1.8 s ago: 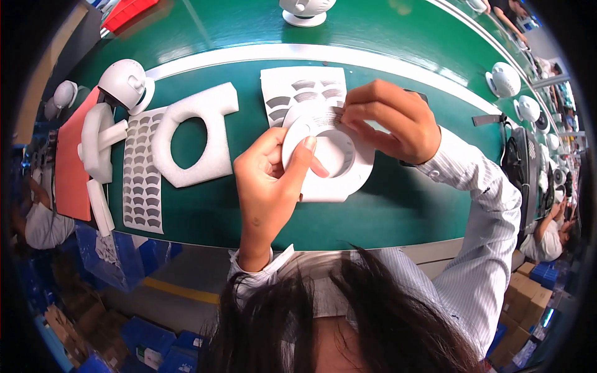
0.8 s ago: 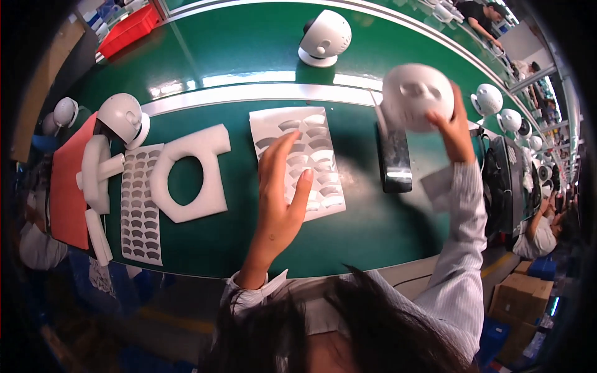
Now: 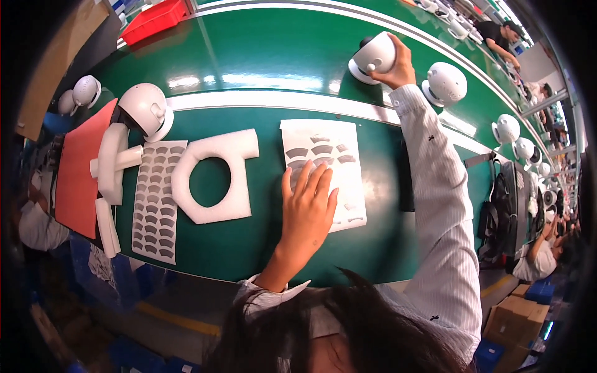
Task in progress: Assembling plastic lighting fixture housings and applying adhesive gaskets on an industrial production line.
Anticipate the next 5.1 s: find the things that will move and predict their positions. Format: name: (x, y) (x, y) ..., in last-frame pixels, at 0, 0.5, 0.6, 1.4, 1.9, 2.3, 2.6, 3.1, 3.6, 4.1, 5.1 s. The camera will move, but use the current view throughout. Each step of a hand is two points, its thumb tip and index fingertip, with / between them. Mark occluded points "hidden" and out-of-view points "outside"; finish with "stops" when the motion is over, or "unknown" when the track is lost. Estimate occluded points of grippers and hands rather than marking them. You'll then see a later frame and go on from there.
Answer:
white round plastic housing: (375, 58) (375, 148) (360, 197) (338, 204) (335, 205) (334, 190) (345, 188) (350, 187) (352, 188) (352, 183) (349, 182)
white sheet of grey curved stickers: (324, 173) (324, 173) (324, 173) (315, 175) (314, 179) (328, 154) stops
grey curved sticker: hidden hidden hidden hidden hidden (354, 172) (352, 173) (352, 170) (362, 163) (369, 171) (353, 162)
left hand: (336, 193)/(329, 173) (345, 198)/(319, 163) (347, 230)/(326, 207) (334, 236)/(320, 230) (328, 234)/(316, 230) (328, 192)/(316, 188) (341, 186)/(330, 174) (344, 183)/(333, 176) (342, 177)/(335, 179) (342, 177)/(338, 172) (340, 171)/(334, 173)
right hand: (372, 72)/(391, 35) (411, 126)/(375, 122) (392, 165)/(354, 161) (329, 146)/(332, 139) (330, 141)/(329, 135) (375, 178)/(376, 173) (367, 174)/(371, 168) (367, 172)/(370, 167) (376, 171)/(383, 165) (381, 174)/(388, 169) (393, 151)/(406, 142)

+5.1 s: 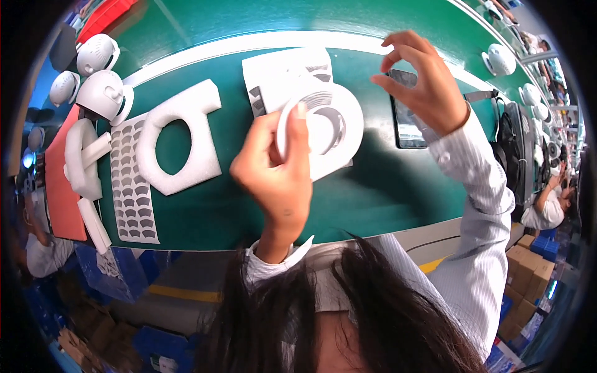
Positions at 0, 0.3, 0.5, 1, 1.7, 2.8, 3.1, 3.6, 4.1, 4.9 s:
white round plastic housing: (315, 123) (317, 121) (303, 127) outside (455, 18) stops
white round plastic housing: (97, 54) (97, 54) (97, 54) (97, 54) (97, 54) (301, 191) (298, 157) (302, 153) (303, 146) (317, 142)
white sheet of grey curved stickers: (282, 89) (282, 89) (282, 89) (282, 89) (282, 89) (282, 89) (282, 89) (284, 101) (282, 101) (276, 97)
grey curved sticker: (316, 99) (319, 105) (305, 110) hidden hidden hidden hidden hidden hidden hidden
grey curved sticker: hidden hidden hidden hidden hidden hidden hidden hidden (322, 50) (313, 108)
left hand: (301, 112)/(296, 115) (301, 112)/(299, 117) (276, 119)/(282, 127) (271, 114)/(263, 97) (277, 118)/(268, 109) (287, 208)/(281, 203) (279, 166)/(280, 179) (285, 171)/(288, 180) (277, 155)/(287, 166) (305, 129)/(306, 147)
right hand: (370, 83)/(385, 72) (329, 105)/(334, 54) (359, 95)/(336, 67) (317, 12)/outside (144, 17)/(100, 40) (334, 127)/(299, 107) (316, 75)/(310, 61) (323, 71)/(322, 63) (340, 47)/(338, 44) (331, 103)/(332, 94)

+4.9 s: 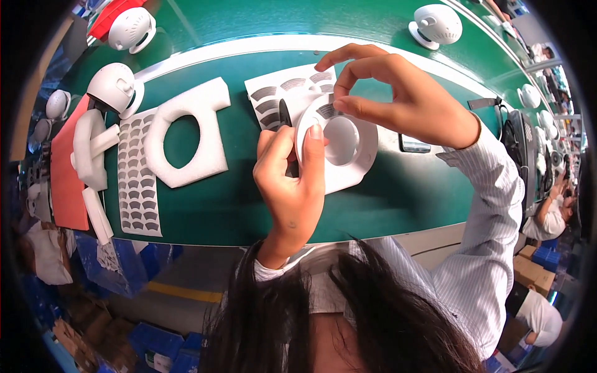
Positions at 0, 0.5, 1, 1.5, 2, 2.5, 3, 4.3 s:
white round plastic housing: (331, 140) (337, 139) (312, 142) outside outside stops
white round plastic housing: (132, 30) (132, 30) (132, 30) (132, 30) (132, 30) (154, 18) (276, 147) (293, 150)
white sheet of grey curved stickers: (290, 103) (290, 103) (290, 103) (290, 103) (290, 103) (290, 103) (290, 103) (306, 102)
grey curved sticker: (327, 110) (332, 110) (311, 117) hidden hidden hidden hidden hidden
left hand: (318, 130)/(318, 149) (324, 134)/(322, 151) (275, 143)/(296, 153) (269, 114)/(259, 86) (300, 127)/(295, 111) (206, 109)/(174, 92) (258, 155)/(266, 163) (295, 176)/(284, 186)
right hand: (344, 106)/(346, 98) (341, 108)/(354, 94) (363, 92)/(338, 93) (342, 12)/outside (191, 0)/(149, 3) (255, 21)/outside (322, 61)/(313, 50) (283, 68)/(279, 64)

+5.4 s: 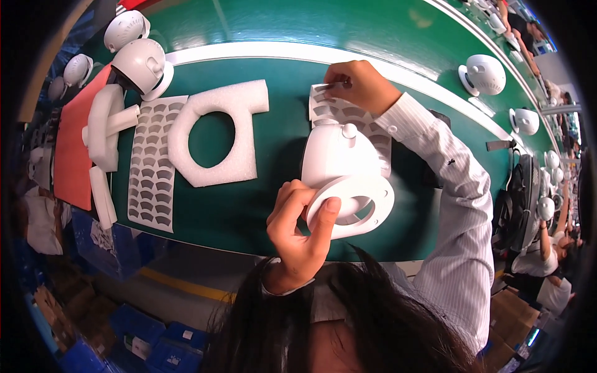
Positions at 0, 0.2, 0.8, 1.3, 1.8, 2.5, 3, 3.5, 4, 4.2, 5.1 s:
white round plastic housing: (342, 177) (342, 176) (343, 175) (344, 174) (345, 172) (341, 154) (379, 229) (356, 166) (351, 162) (354, 164) (362, 161)
white sheet of grey curved stickers: (350, 124) (351, 122) (348, 121) (348, 121) (350, 121) (331, 66) (351, 124) (309, 118) (313, 112) stops
grey curved sticker: hidden hidden hidden hidden hidden hidden hidden hidden hidden (326, 48) (360, 133)
right hand: (327, 95)/(329, 85) (329, 86)/(333, 82) (328, 86)/(328, 83) (328, 86)/(331, 81) (330, 87)/(331, 81) (368, 26)/(368, 20) (323, 83)/(317, 82) (311, 100)/(308, 94) (319, 98)/(314, 95) (330, 64)/(328, 61) (382, 127)/(379, 115)

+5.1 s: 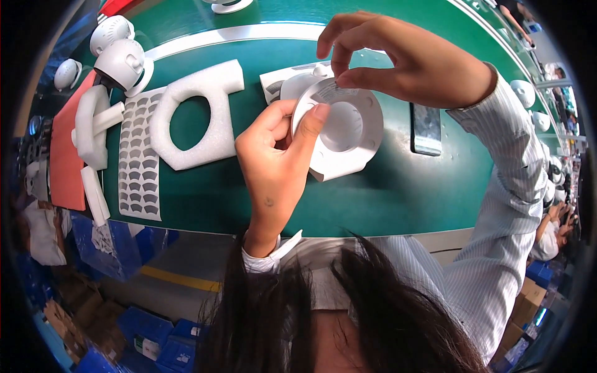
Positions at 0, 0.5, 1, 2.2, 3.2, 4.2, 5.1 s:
white round plastic housing: (333, 121) (333, 118) (338, 120) (339, 95) (441, 1) stops
white round plastic housing: (229, 4) (229, 4) (229, 4) (229, 4) outside (311, 153) (313, 150)
white sheet of grey curved stickers: (291, 84) (291, 84) (291, 84) (291, 84) (291, 84) (312, 96) (321, 99)
left hand: (324, 107)/(315, 107) (320, 105)/(314, 108) (317, 98)/(315, 110) (327, 72)/(315, 105) (318, 94)/(315, 83) (299, 172)/(292, 187) (306, 176)/(295, 190)
right hand: (349, 82)/(344, 71) (342, 80)/(340, 70) (340, 84)/(344, 75) (393, 85)/(343, 47) (356, 1)/outside (309, 65)/(305, 54) (322, 60)/(322, 52)

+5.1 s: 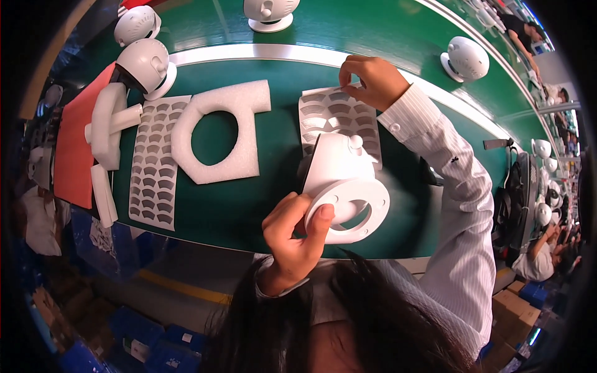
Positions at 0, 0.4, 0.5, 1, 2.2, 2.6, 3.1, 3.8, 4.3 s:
white round plastic housing: (345, 185) (355, 168) (356, 167) (350, 158) (380, 167) (383, 166) (382, 168) (382, 171) (455, 181)
white sheet of grey curved stickers: (339, 126) (329, 127) (330, 126) (322, 122) (329, 109) stops
grey curved sticker: hidden hidden hidden hidden (374, 136) (375, 138) (376, 135) (378, 135) (418, 164)
left hand: (331, 204)/(318, 216) (344, 184)/(328, 200) (342, 182)/(324, 200) (328, 169)/(327, 185) (352, 150)/(343, 173) (353, 151)/(345, 174) (351, 149)/(337, 176) (352, 150)/(343, 172) (377, 174)/(384, 178)
right hand: (344, 89)/(345, 82) (339, 100)/(341, 94) (339, 99)/(338, 94) (339, 92)/(338, 86) (384, 137)/(389, 130) (393, 140)/(395, 128) (388, 128)/(388, 122) (403, 125)/(408, 92) (454, 175)/(409, 122)

